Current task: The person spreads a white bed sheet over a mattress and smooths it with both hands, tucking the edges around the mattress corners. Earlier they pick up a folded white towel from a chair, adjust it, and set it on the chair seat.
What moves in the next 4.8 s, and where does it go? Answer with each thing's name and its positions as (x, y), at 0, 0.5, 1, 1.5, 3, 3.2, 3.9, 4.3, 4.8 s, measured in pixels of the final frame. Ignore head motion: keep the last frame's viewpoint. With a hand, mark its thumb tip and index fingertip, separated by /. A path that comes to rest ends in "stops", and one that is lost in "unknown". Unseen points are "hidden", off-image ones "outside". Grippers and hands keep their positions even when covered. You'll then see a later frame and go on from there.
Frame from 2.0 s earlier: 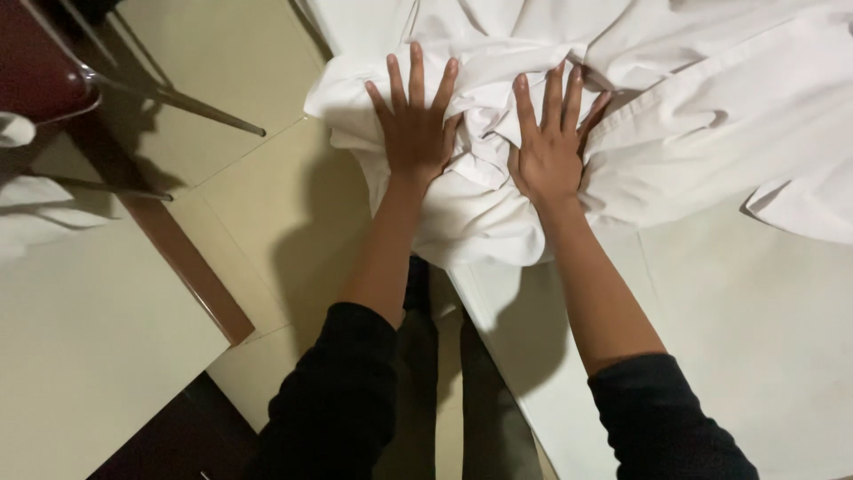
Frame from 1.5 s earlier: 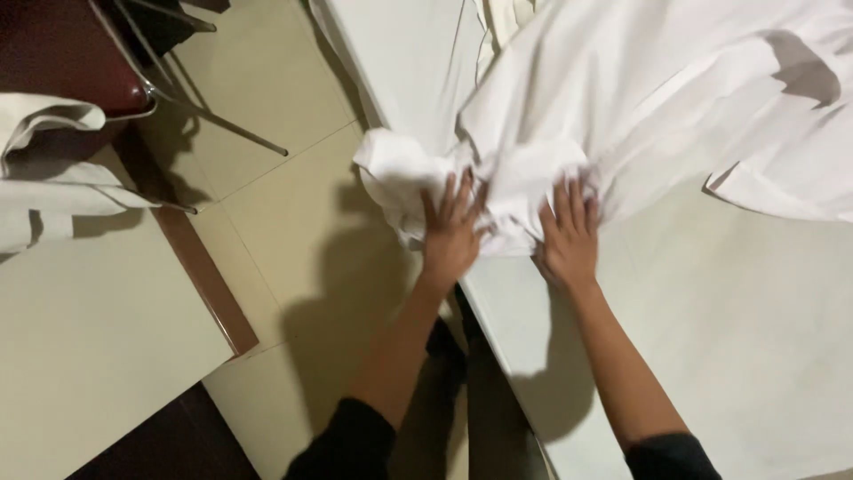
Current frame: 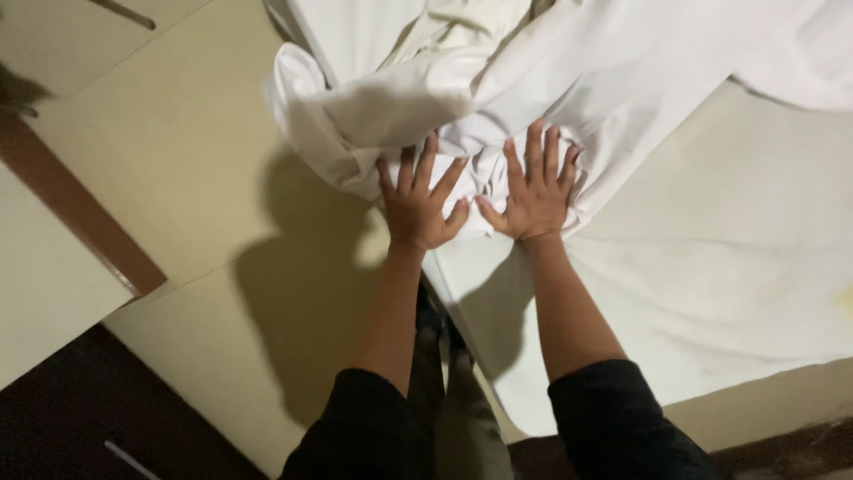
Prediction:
white bed sheet: (586, 80) (589, 57) (556, 78) (547, 93) (508, 102) (509, 120) (521, 141) (539, 107) (539, 85)
left hand: (464, 198)/(463, 159) (471, 202)/(470, 161) (469, 198)/(467, 157) (452, 152)/(454, 114) (482, 233)/(459, 193) (486, 236)/(464, 196) (491, 234)/(472, 198) (492, 238)/(474, 203) (480, 200)/(460, 174)
right hand: (478, 192)/(512, 136) (481, 190)/(515, 135) (477, 196)/(505, 139) (469, 151)/(485, 100) (483, 217)/(495, 166) (488, 221)/(499, 171) (497, 221)/(507, 172) (501, 226)/(509, 175) (504, 184)/(505, 142)

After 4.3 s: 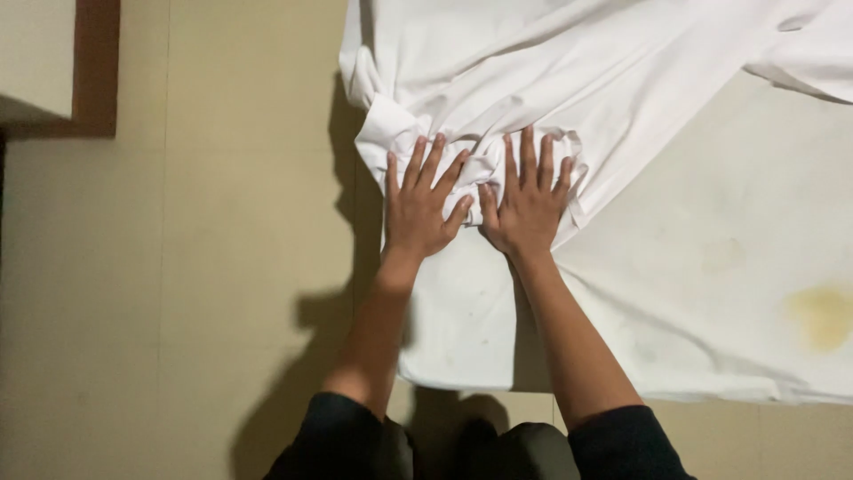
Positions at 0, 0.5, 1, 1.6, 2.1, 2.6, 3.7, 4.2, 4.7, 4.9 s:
white bed sheet: (566, 67) (574, 34) outside (649, 55) (668, 98) (679, 98) (647, 118) (666, 107) (687, 126) (683, 89)
left hand: (469, 197)/(465, 151) (472, 147)/(464, 117) (483, 136)/(489, 93) (491, 237)/(500, 202) (524, 263)/(515, 215) (562, 289)/(565, 221) (539, 264)/(543, 221) (509, 266)/(552, 247) (562, 326)/(572, 288) (567, 242)/(558, 192)
right hand: (482, 183)/(511, 131) (502, 136)/(519, 91) (508, 148)/(524, 103) (522, 230)/(536, 188) (531, 253)/(559, 202) (575, 192)/(598, 142) (561, 255)/(593, 195) (565, 271)/(577, 222) (561, 301)/(594, 238) (589, 235)/(629, 153)

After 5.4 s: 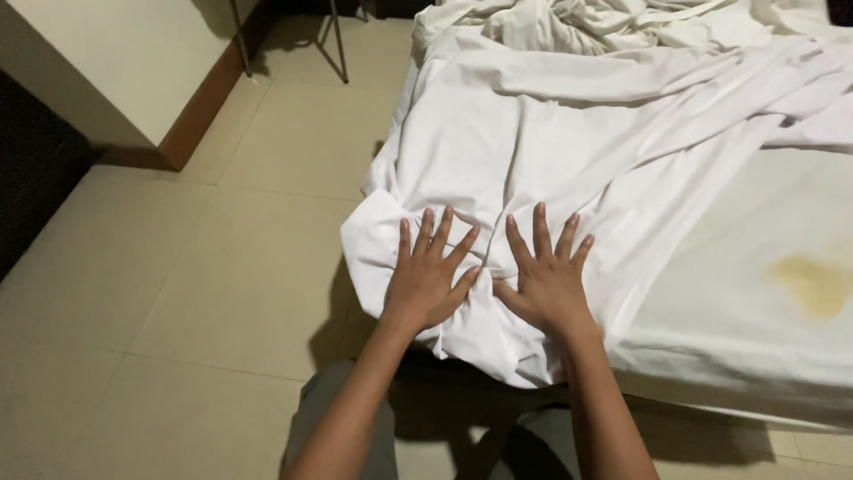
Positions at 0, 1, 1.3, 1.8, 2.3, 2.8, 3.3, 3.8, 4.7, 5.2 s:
white bed sheet: (566, 167) (555, 153) (546, 165) (520, 150) (526, 156) (526, 167) (577, 168) (614, 185) (606, 178) (591, 170)
left hand: (477, 272)/(476, 227) (461, 223)/(477, 191) (454, 253)/(480, 226) (446, 261)/(445, 195) (448, 250)/(469, 213) (439, 255)/(463, 211) (447, 284)/(468, 238) (474, 304)/(492, 252) (472, 275)/(497, 234) (521, 276)/(507, 213)
right hand: (492, 290)/(511, 220) (489, 248)/(482, 200) (494, 278)/(491, 226) (487, 284)/(514, 212) (488, 258)/(503, 211) (488, 260)/(492, 216) (505, 283)/(503, 244) (516, 308)/(524, 227) (540, 296)/(536, 241) (544, 281)/(547, 220)

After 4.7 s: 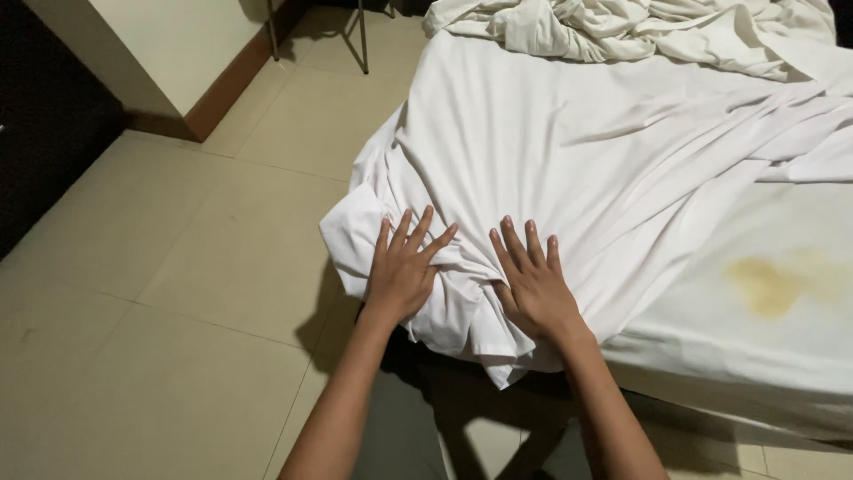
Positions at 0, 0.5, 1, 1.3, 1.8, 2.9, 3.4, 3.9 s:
white bed sheet: (560, 180) (543, 171) (539, 176) (539, 168) (538, 169) (562, 200) (553, 199) (568, 198)
left hand: (432, 262)/(457, 225) (473, 265)/(464, 205) (464, 241)/(449, 197) (463, 238)/(447, 196) (448, 244)/(446, 231) (557, 307)/(549, 254) (540, 315)/(563, 285) (570, 367)/(582, 343)
right hand: (493, 287)/(492, 234) (496, 272)/(504, 216) (506, 270)/(527, 215) (508, 272)/(529, 217) (506, 282)/(527, 226) (562, 309)/(594, 243) (586, 315)/(591, 266) (611, 332)/(644, 250)

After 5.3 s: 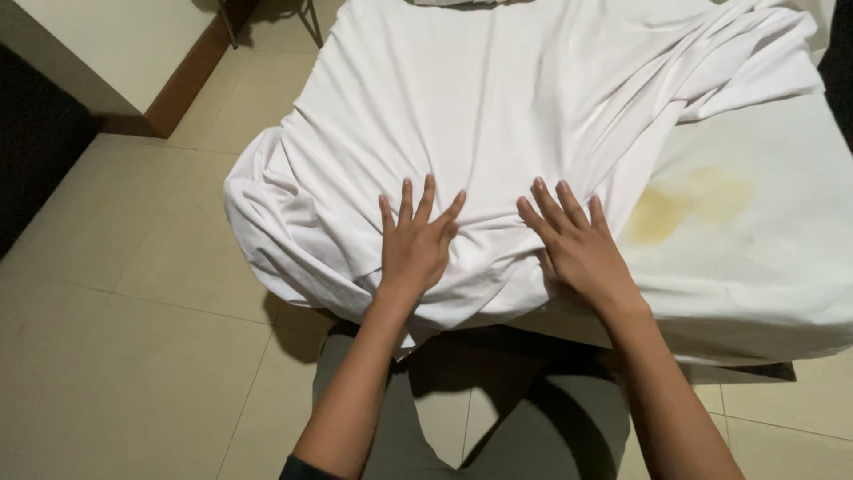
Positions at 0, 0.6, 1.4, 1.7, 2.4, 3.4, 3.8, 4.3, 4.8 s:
white bed sheet: (473, 140) (473, 152) (440, 157) (436, 160) (416, 161) (426, 160) (430, 162) (424, 167) (415, 168)
left hand: (456, 225)/(465, 193) (455, 288)/(446, 250) (368, 274)/(358, 234) (340, 257)/(341, 246) (344, 260)/(335, 243) (339, 257)/(334, 222) (326, 248)/(334, 233) (324, 248)/(320, 226) (317, 241)/(321, 227)
right hand: (542, 252)/(523, 200) (494, 287)/(481, 239) (410, 294)/(404, 253) (391, 276)/(376, 259) (382, 271)/(375, 249) (358, 271)/(345, 231) (366, 257)/(352, 245) (356, 272)/(343, 252) (348, 251)/(332, 237)

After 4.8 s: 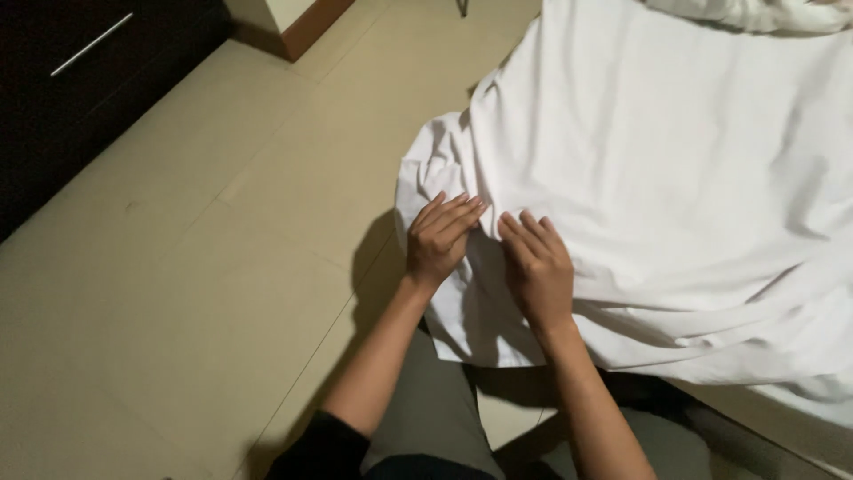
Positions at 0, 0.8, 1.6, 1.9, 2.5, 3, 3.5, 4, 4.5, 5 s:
white bed sheet: (633, 187) (644, 182) (667, 178) (676, 182) (676, 174) (685, 182) (672, 179) (674, 181) (681, 181) (610, 177)
left hand: (468, 217)/(482, 205) (449, 232)/(461, 219) (436, 196)/(464, 173) (459, 212)/(465, 185) (567, 255)/(604, 228) (566, 261)/(603, 238) (630, 317)/(670, 269) (633, 302)/(661, 270) (637, 300)/(674, 269) (610, 309)/(651, 283)
right hand: (508, 244)/(498, 225) (516, 244)/(507, 218) (489, 221)/(473, 192) (494, 235)/(479, 209) (590, 280)/(606, 228) (609, 314)/(625, 260) (664, 342)/(683, 267) (666, 351)/(684, 290) (683, 357)/(706, 295) (707, 392)/(719, 327)

